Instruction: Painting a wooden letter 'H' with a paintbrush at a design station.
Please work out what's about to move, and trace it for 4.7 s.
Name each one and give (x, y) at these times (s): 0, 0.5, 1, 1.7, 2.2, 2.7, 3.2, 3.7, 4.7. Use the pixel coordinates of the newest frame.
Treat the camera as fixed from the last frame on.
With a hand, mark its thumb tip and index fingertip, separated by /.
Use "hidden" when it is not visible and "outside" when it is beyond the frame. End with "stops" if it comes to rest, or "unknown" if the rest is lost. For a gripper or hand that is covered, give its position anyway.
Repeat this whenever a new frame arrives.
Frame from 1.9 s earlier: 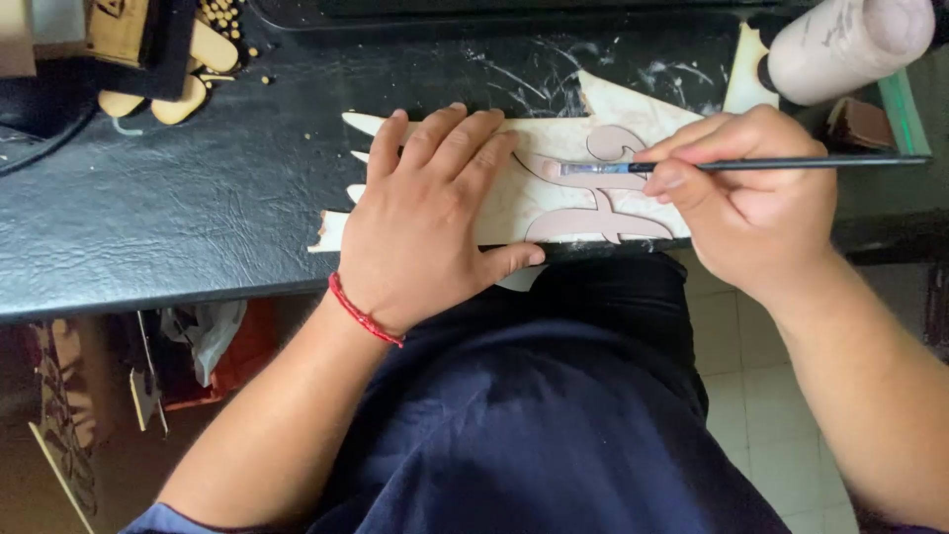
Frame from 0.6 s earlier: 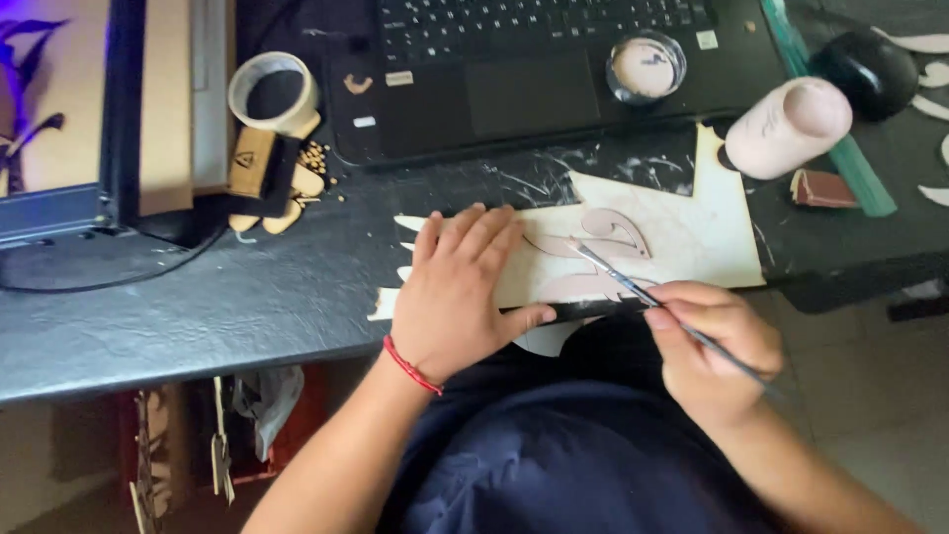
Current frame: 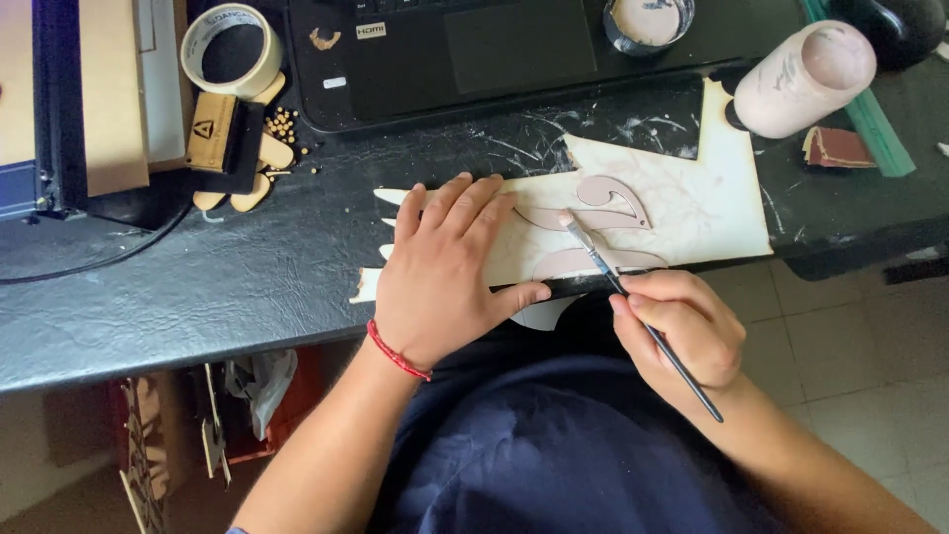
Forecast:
black-handled paintbrush: (638, 313) (650, 315) (637, 311) (803, 235) (815, 144) (706, 137) (666, 148) (591, 139) (606, 103)
left hand: (551, 294)/(510, 195) (549, 294)/(510, 193) (552, 295)/(510, 194) (552, 299)/(508, 194) (550, 299)/(513, 195) (549, 297)/(509, 190) (543, 316)/(515, 277) (534, 287)/(529, 273) (533, 288)/(534, 263)
right hand: (615, 294)/(630, 306) (624, 297)/(634, 312) (611, 298)/(624, 314) (740, 232)/(755, 218) (733, 184)/(720, 176) (663, 177)/(646, 170) (640, 179)/(644, 173) (577, 183)/(575, 184) (579, 156)/(579, 158)

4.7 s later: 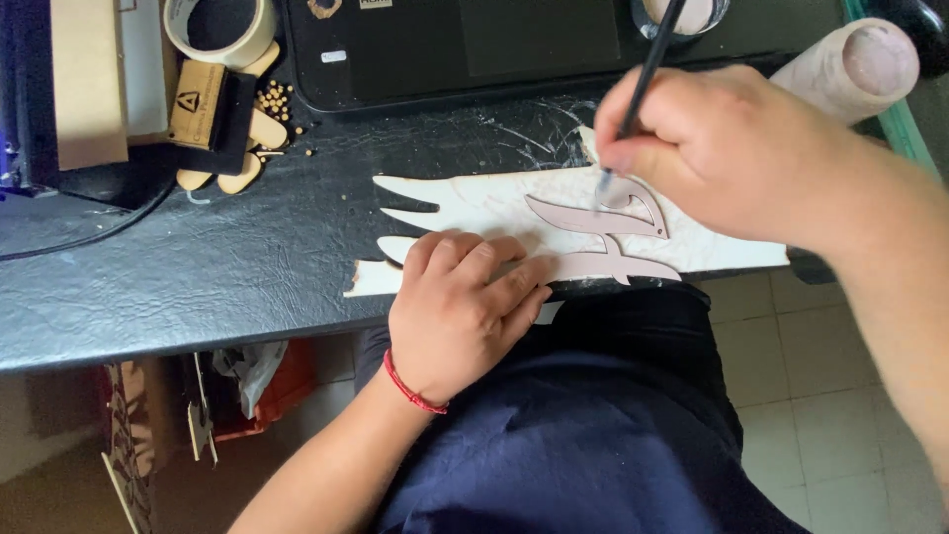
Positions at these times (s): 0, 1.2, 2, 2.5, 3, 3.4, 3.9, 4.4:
black-handled paintbrush: (642, 89) (619, 102) (575, 96) (575, 101) (688, 112) (702, 184) (688, 183) (800, 167)
right hand: (608, 147)/(607, 148) (589, 163)/(592, 158) (547, 149)/(553, 142) (548, 141)/(554, 136) (587, 147)/(594, 142) (617, 198)/(625, 192) (607, 206)/(614, 195) (719, 188)/(726, 188)

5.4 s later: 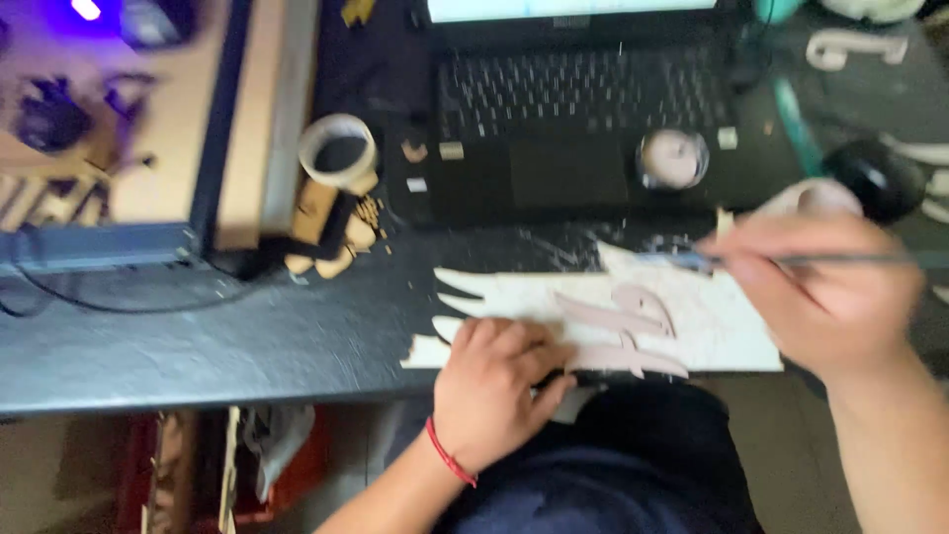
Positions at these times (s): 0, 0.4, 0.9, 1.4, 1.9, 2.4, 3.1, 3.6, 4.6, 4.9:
black-handled paintbrush: (778, 261) (886, 366) outside outside (884, 191) outside (811, 352) (781, 362) (782, 345) (787, 350)
pink wooden letter H: (624, 335) (634, 340) (643, 326) (636, 327) (637, 329) (641, 327) (636, 326) stops
left hand: (574, 378)/(573, 352) (573, 377)/(581, 352) (557, 341)/(561, 341) (554, 292)/(572, 272) (561, 290)/(570, 285) (569, 285)/(571, 285) (560, 284)/(567, 288) stops
right hand: (727, 233)/(715, 246) (920, 378)/(907, 359) outside (907, 187)/(933, 194) (850, 195)/(886, 188) outside (751, 334)/(774, 337) (727, 339)/(748, 344) (719, 320)/(728, 328) (727, 332)/(749, 334)

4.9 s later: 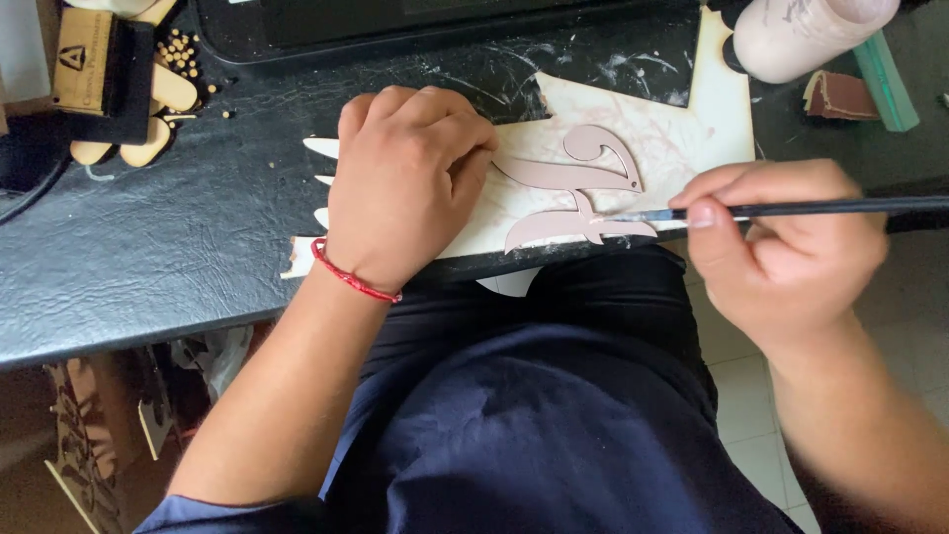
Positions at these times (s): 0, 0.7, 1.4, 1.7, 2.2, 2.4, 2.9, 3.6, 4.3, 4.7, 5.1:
black-handled paintbrush: (778, 209) (759, 160) (742, 145) (732, 141) (728, 140) (728, 141) (736, 174) (763, 185) (750, 179) (844, 179) (844, 240)
pink wooden letter H: (578, 196) (579, 196) (579, 196) (578, 194) (575, 197) (576, 196) (577, 198) (583, 192) (580, 195) (591, 186) (599, 184)
right hand: (701, 192)/(729, 192) (679, 146)/(676, 167) (658, 137)/(666, 151) (664, 130)/(683, 140) (656, 129)/(657, 150) (644, 135)/(643, 151) (660, 157)/(650, 178) (721, 163)/(728, 190) (686, 163)/(693, 192) (843, 155)/(865, 159) (850, 243)/(861, 241)

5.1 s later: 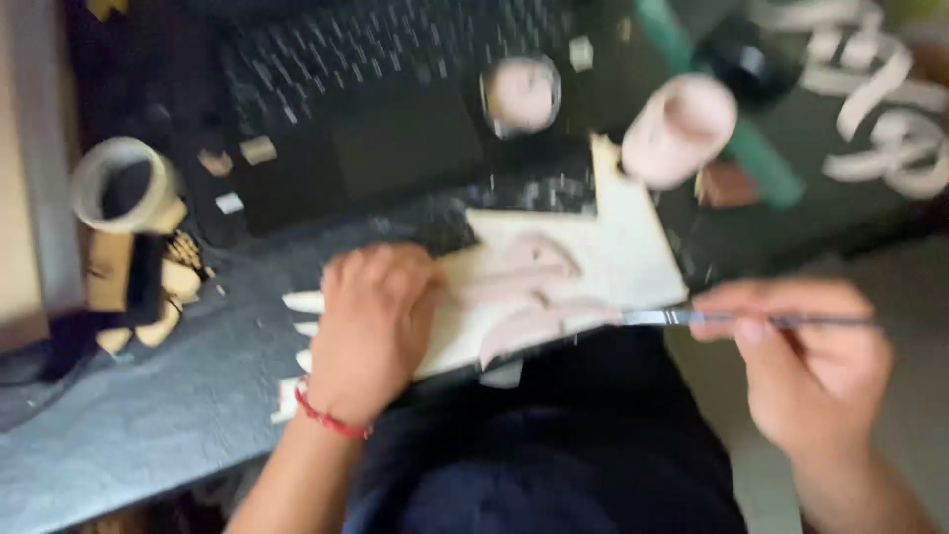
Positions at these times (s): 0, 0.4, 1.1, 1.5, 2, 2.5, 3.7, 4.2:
black-handled paintbrush: (741, 319) (713, 306) (698, 311) (703, 301) (743, 290) (734, 282) (564, 335) (630, 314)
pink wooden letter H: (534, 294) (532, 300) (532, 302) (531, 303) (533, 304) (531, 304) (520, 302) (518, 306)
right hand: (745, 322)/(756, 318) (638, 303)/(648, 301) (617, 305)/(623, 303) (632, 295)/(649, 294) (665, 289)/(678, 290) (653, 287)/(661, 290) (529, 334)/(529, 337) (579, 315)/(591, 319)

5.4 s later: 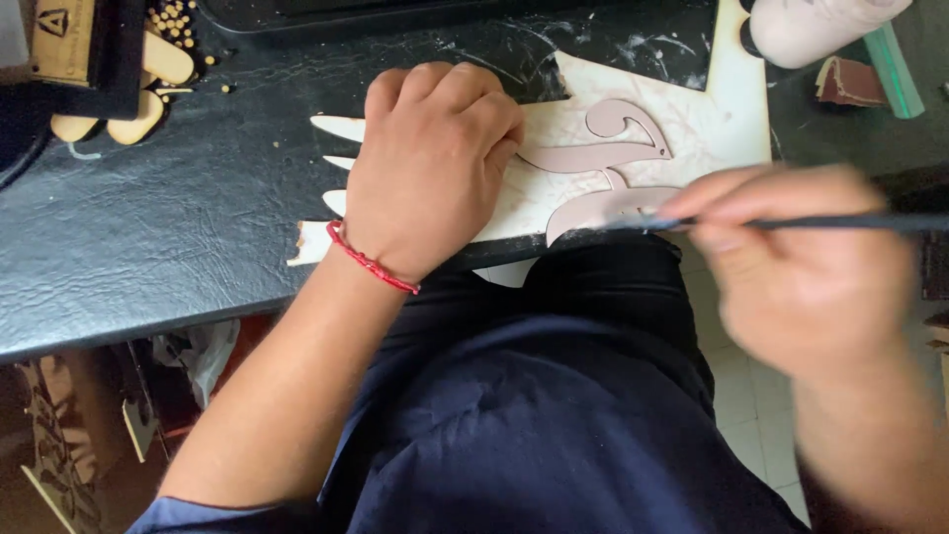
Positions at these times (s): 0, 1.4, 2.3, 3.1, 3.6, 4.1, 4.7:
black-handled paintbrush: (778, 223) (797, 301) (722, 301) (848, 266) (826, 256) outside outside
right hand: (698, 209)/(697, 224) (720, 267)/(747, 276) (683, 292)/(700, 306) (757, 248)/(795, 237) (722, 238)/(740, 234) outside outside

